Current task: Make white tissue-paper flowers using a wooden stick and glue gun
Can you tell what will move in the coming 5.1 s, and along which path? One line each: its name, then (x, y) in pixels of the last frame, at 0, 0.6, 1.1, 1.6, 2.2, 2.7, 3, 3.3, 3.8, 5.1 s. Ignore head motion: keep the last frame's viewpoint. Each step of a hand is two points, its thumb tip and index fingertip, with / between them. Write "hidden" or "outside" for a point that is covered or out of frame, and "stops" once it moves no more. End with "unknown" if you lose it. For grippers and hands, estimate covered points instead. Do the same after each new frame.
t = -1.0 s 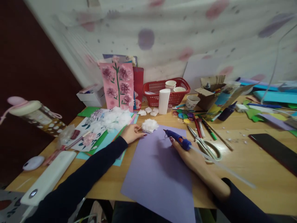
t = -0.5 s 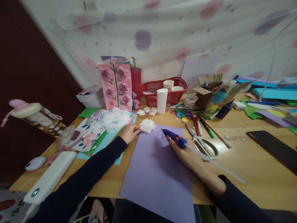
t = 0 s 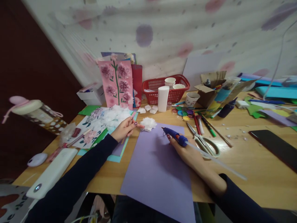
blue hot glue gun: (176, 136) (176, 136) (176, 136) (176, 137) (178, 136) (179, 137) (180, 135) (178, 136) (184, 132) (183, 134)
pointed wooden stick: hidden (91, 153) (88, 156) hidden hidden hidden hidden hidden hidden (111, 147)
left hand: (140, 123)/(134, 126) (97, 118)/(94, 122) (104, 138)/(104, 136) (119, 128)/(121, 123) (156, 127)/(149, 120) (144, 117)/(145, 117) (146, 120)/(148, 122) (152, 129)/(154, 125) (149, 117)/(147, 119) (129, 127)/(125, 129)
right hand: (170, 136)/(169, 141) (171, 137)/(169, 141) (169, 137)/(173, 146) (169, 137)/(174, 146) (169, 137)/(173, 145) (171, 137)/(174, 145) (172, 136)/(174, 145) (171, 136)/(174, 144) (176, 132)/(180, 142) (176, 133)/(177, 141)

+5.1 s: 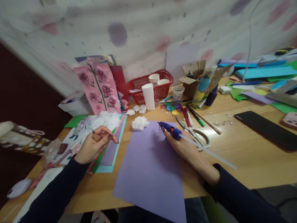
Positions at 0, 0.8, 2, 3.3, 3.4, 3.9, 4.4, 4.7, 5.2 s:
blue hot glue gun: (171, 129) (171, 129) (171, 129) (147, 137) stops
pointed wooden stick: (95, 159) (89, 161) (88, 161) (137, 129) (136, 129) (133, 124) stops
left hand: (113, 134)/(110, 136) (104, 140)/(109, 134) (90, 143)/(82, 149) (135, 127)/(137, 123) (135, 127)/(138, 123) stops
right hand: (164, 130)/(167, 138) (163, 130)/(166, 136) (162, 130)/(168, 138) (142, 141)/(152, 141) (140, 140)/(151, 141) (142, 140)/(149, 141) (143, 139)/(150, 141) stops

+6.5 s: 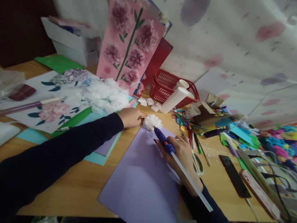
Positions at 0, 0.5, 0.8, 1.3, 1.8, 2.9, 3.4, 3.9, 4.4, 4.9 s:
blue hot glue gun: (164, 141) (164, 143) (163, 143) (162, 143) (159, 144) (159, 143) (164, 142) (161, 143) (164, 142) (162, 144)
left hand: (139, 119)/(146, 117) (139, 116)/(145, 112) (137, 117)/(144, 113) (138, 117)/(144, 115) (137, 116)/(143, 114) (138, 116)/(144, 113) (138, 116)/(143, 113) stops
right hand: (158, 140)/(167, 149) (158, 143)/(165, 150) (159, 143)/(165, 150) (159, 143)/(164, 150) (154, 144)/(161, 151) (153, 142)/(163, 149) (159, 141)/(167, 149) (156, 142)/(164, 150) (159, 141)/(166, 149) (157, 143)/(165, 151)

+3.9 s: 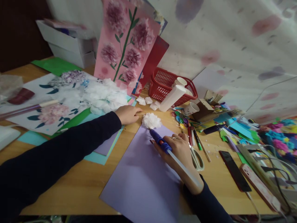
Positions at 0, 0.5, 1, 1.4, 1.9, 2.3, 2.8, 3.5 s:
blue hot glue gun: (161, 141) (164, 140) (162, 142) (160, 141) (164, 142) (167, 142) (211, 147) (256, 168)
left hand: (137, 116)/(142, 111) (138, 115)/(142, 110) (137, 116)/(141, 110) (137, 116)/(141, 110) (137, 116)/(141, 110) (137, 116)/(141, 111) (136, 117)/(138, 112) (145, 111)/(138, 109)
right hand: (155, 140)/(164, 148) (159, 139)/(166, 146) (156, 141)/(165, 149) (155, 140)/(163, 147) (157, 141)/(166, 149) (158, 141)/(167, 150) (196, 142)/(194, 150) (239, 155)/(225, 164)

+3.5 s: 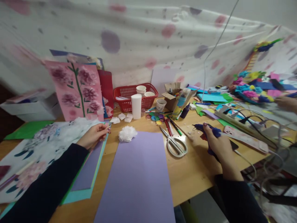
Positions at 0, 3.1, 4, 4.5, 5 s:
blue hot glue gun: (209, 131) (202, 139) stops
pointed wooden stick: hidden hidden (151, 128) (146, 135) (127, 149)
small white tissue square: hidden (102, 123) (108, 124) (108, 135) (105, 153)
left hand: (112, 131)/(108, 131) (101, 125)/(101, 121) (108, 125)/(110, 120) (110, 137)/(110, 137) (102, 153)/(100, 157)

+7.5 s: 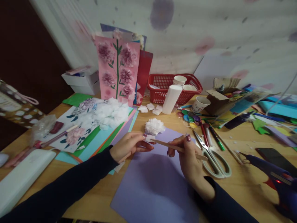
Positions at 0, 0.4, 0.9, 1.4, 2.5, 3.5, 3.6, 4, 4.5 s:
pointed wooden stick: (178, 149) (183, 148) (181, 151) (187, 146) (175, 132) (174, 135) (174, 135) (177, 133) (183, 137)
small white tissue square: (150, 139) (152, 140) (150, 141) (155, 134) (158, 129) hidden hidden hidden hidden
left hand: (150, 138)/(152, 141) (153, 143)/(154, 144) (152, 143)/(155, 147) (146, 138)/(150, 137) (154, 132)/(152, 131) (151, 127)/(156, 127) (149, 127)/(156, 125) (141, 122)/(150, 121) (123, 147)/(122, 145)
right hand: (186, 136)/(170, 146) (193, 135)/(175, 144) (188, 137)/(171, 148) (194, 133)/(177, 143) (178, 121)/(168, 132) (173, 125)/(165, 135) (173, 124)/(165, 135) (181, 121)/(170, 132) (190, 123)/(176, 135)

